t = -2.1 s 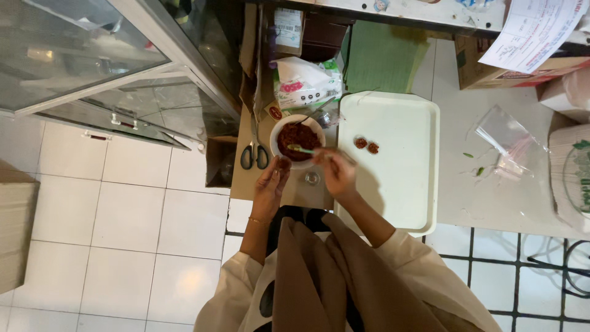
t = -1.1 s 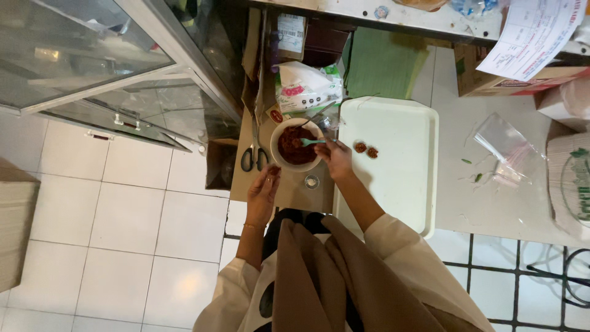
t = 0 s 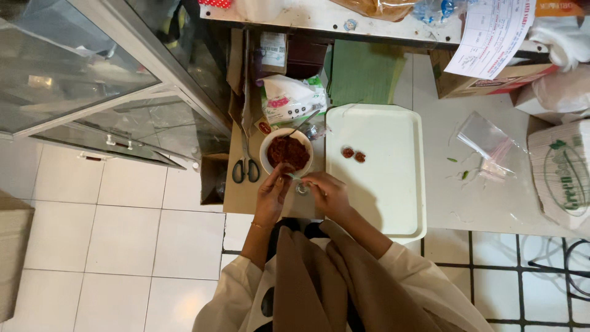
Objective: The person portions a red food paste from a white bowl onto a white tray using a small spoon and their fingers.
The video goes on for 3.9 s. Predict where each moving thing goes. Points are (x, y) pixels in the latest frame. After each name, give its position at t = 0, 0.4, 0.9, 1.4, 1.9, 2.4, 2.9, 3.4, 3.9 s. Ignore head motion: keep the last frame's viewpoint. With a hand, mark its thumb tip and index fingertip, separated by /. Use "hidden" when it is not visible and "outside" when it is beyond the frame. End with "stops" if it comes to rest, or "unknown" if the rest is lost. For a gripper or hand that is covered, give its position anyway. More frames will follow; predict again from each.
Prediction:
small teal plastic spoon: (295, 178) (295, 174) (293, 177) (304, 155) (304, 165) stops
small clear plastic sauce cup: (288, 171) (285, 172) (284, 175) (280, 178) (298, 182) (318, 183) (350, 165) (336, 145) (336, 145)
left hand: (281, 177)/(280, 164) (280, 178)/(279, 165) (279, 180)/(278, 167) (274, 183)/(272, 171) (289, 184)/(287, 186) (306, 180)/(305, 181) (302, 186)/(291, 185) (302, 185)/(294, 186) (297, 187)/(293, 189)
right hand: (309, 181)/(301, 179) (312, 180)/(303, 178) (311, 183)/(302, 181) (316, 160)/(312, 155) (303, 199)/(303, 165) (312, 190)/(319, 167) (343, 169)/(357, 158) (336, 175)/(345, 168) (333, 177)/(339, 178)

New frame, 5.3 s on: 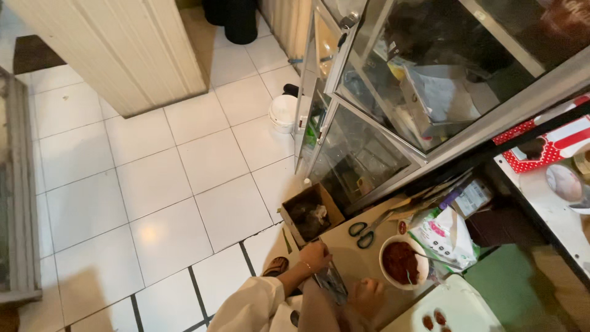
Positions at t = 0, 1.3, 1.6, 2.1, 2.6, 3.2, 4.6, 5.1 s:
small teal plastic spoon: (408, 277) (408, 277) (408, 277) (408, 277) (408, 277) (408, 277) (433, 244) (426, 238)
small clear plastic sauce cup: hidden hidden hidden hidden hidden (417, 274) (404, 242) (395, 245)
left hand: (332, 255)/(326, 258) (331, 245)/(333, 248) (358, 248)/(354, 247) (398, 254)/(385, 249) (397, 264)/(394, 263) (416, 272)/(414, 264) (404, 246)/(405, 237) (396, 251)/(395, 241)
right hand: (360, 278)/(363, 282) (397, 264)/(399, 267) (426, 275)/(432, 276) (440, 277)/(443, 271) (423, 261)/(427, 265) (431, 271)/(452, 259) (450, 251)/(442, 248) (439, 243)/(435, 239)

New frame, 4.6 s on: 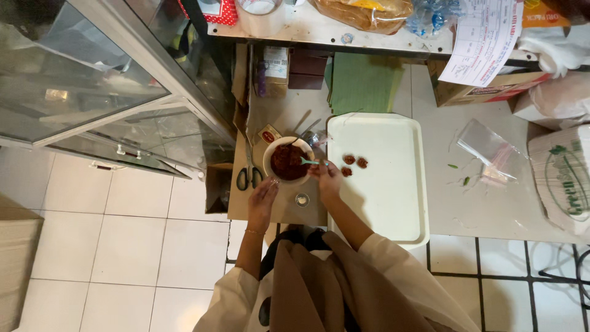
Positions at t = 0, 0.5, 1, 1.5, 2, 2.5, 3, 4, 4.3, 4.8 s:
small teal plastic spoon: (309, 161) (298, 161) (306, 158) (296, 178) (290, 182) (294, 179) (294, 179) (302, 171) stops
small clear plastic sauce cup: (272, 184) (267, 191) (267, 190) (284, 178) (285, 176) (287, 174) (284, 175) (334, 191) (365, 178) (364, 180)
left hand: (274, 187)/(271, 179) (270, 196)/(267, 187) (269, 195)/(265, 186) (280, 184)/(280, 171) (282, 184)/(281, 170) (283, 182)/(282, 168) (281, 183)/(278, 169) (299, 199)/(298, 198) (303, 200)/(291, 198) (297, 203)/(297, 207)
right hand: (322, 160)/(317, 160) (307, 160)/(303, 159) (319, 156)/(315, 160) (306, 180)/(301, 175) (302, 192)/(292, 189) (309, 181)/(301, 182) (308, 181)/(301, 182) (332, 199)/(335, 181) (356, 187)/(371, 169) (306, 201)/(311, 194)

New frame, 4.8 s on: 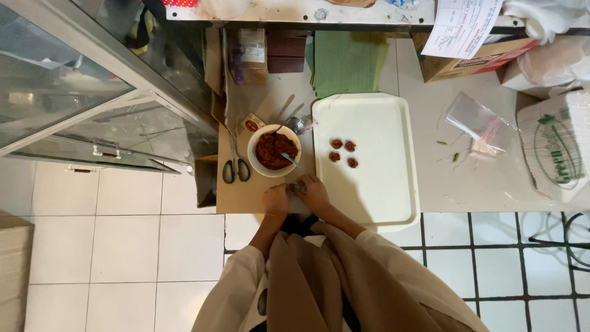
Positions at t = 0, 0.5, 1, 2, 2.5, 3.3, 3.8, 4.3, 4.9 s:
small teal plastic spoon: (289, 158) (287, 155) (292, 151) (294, 151) (298, 150) (283, 164) (281, 164) (283, 165) (289, 151)
small clear plastic sauce cup: (291, 189) (265, 197) (257, 191) (244, 196) (254, 185) (273, 168) (274, 165) (275, 163) (272, 174)
left hand: (285, 190)/(286, 194) (270, 193)/(270, 189) (251, 186)/(255, 183) (247, 190)/(249, 188) (249, 183)/(251, 178) (267, 167)/(269, 161) (267, 166)/(268, 159) (267, 165)/(269, 158) (266, 173)/(266, 168)
right hand: (294, 188)/(298, 180) (292, 163)/(287, 156) (296, 154)/(296, 151) (301, 147)/(298, 150) (309, 147)/(305, 148) (292, 164)/(289, 162) (289, 170)/(284, 168) (294, 170)/(287, 168) (291, 156)/(288, 153)

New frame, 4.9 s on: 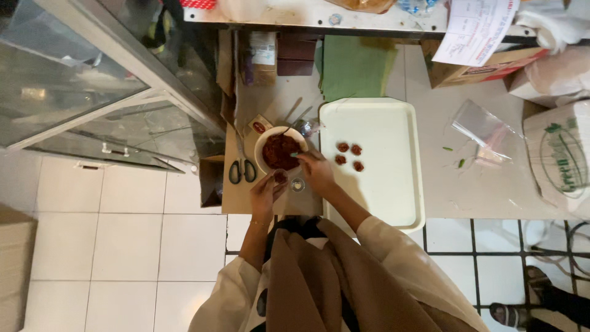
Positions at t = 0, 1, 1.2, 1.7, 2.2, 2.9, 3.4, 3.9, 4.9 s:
small clear plastic sauce cup: (340, 160) (340, 160) (340, 160) (340, 160) (344, 159) (394, 144) stops
small clear plastic sauce cup: (358, 166) (358, 166) (364, 167) (379, 149) stops
small clear plastic sauce cup: (280, 177) (368, 151) stops
small clear plastic sauce cup: hidden hidden hidden hidden hidden hidden hidden (283, 197) (271, 200)
left hand: (275, 176)/(274, 172) (292, 194)/(292, 191) (292, 193)/(292, 189) (291, 196)/(291, 192) (294, 187)/(284, 184) (291, 186)/(284, 186) (285, 188)/(283, 189) (282, 197)/(278, 186) (275, 201)/(274, 193)
right hand: (300, 160)/(297, 157) (364, 158)/(372, 137) (359, 165)/(383, 153) (376, 159)/(395, 140) (343, 159)/(356, 156) (368, 165)/(371, 163) (329, 180)/(331, 179) (289, 198)/(291, 196) (277, 193)/(274, 192)

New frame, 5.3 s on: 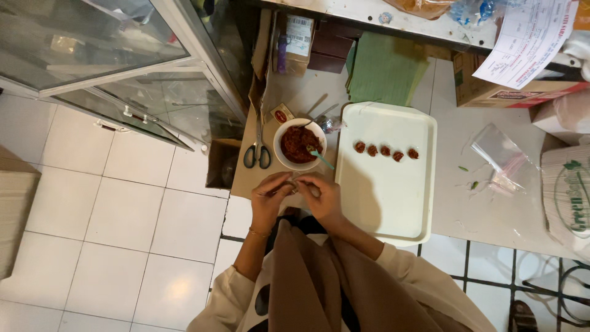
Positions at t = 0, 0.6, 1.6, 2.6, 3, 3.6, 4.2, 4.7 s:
small teal plastic spoon: (320, 157) (320, 157) (320, 157) (326, 147) (321, 152) (326, 147) (311, 158) (306, 157)
small clear plastic sauce cup: (289, 184) (294, 184) (285, 186) (273, 183) (271, 180) (277, 171) (294, 157) (298, 157)
small clear plastic sauce cup: hidden (304, 186) (360, 123) stops
left hand: (294, 185)/(291, 173) (300, 188)/(297, 178) (282, 177)/(283, 175) (268, 181)/(271, 177) (265, 175)/(267, 171) (270, 170)/(272, 165) (284, 158)/(289, 152) (288, 158)/(293, 154)
right hand: (299, 180)/(297, 178) (302, 186)/(300, 181) (338, 181)/(342, 164) (332, 146)/(329, 147) (328, 150)/(326, 153) (341, 146)/(335, 146) (328, 157)/(321, 154) (317, 163)/(310, 160)

